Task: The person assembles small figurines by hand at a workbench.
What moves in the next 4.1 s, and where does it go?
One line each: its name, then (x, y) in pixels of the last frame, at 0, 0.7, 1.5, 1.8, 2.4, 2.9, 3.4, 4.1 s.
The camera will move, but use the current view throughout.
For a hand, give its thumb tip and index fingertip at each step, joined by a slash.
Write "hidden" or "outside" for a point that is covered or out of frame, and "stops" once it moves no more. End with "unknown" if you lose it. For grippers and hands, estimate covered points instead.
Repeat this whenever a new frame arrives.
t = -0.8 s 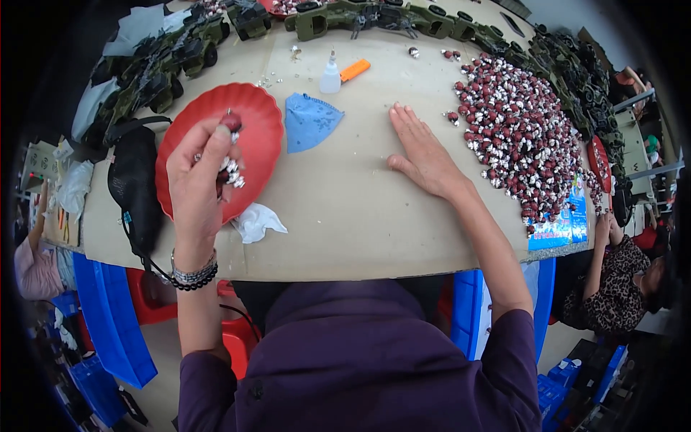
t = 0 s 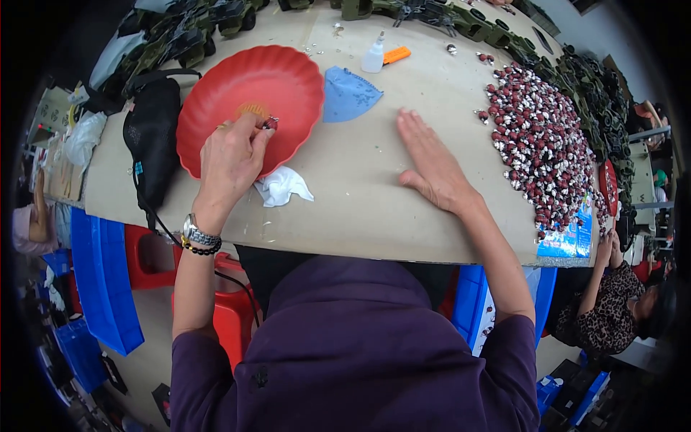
small maroon and silver figurine piece: (269, 124) (276, 127) (278, 129) (281, 130) (276, 133) hidden hidden hidden
left hand: (265, 130)/(259, 126) (275, 132)/(267, 127) (276, 133)/(269, 129) (277, 134)/(272, 130) (274, 136)/(268, 133) (275, 135)/(268, 131) (306, 145)/(288, 151) (266, 197)/(267, 196)
right hand: (392, 191)/(397, 125) (357, 264)/(335, 193) (351, 249)/(375, 184) (410, 258)/(454, 215) (473, 285)/(474, 293) (459, 273)/(458, 276) (493, 253)/(494, 238) (373, 137)/(379, 113)

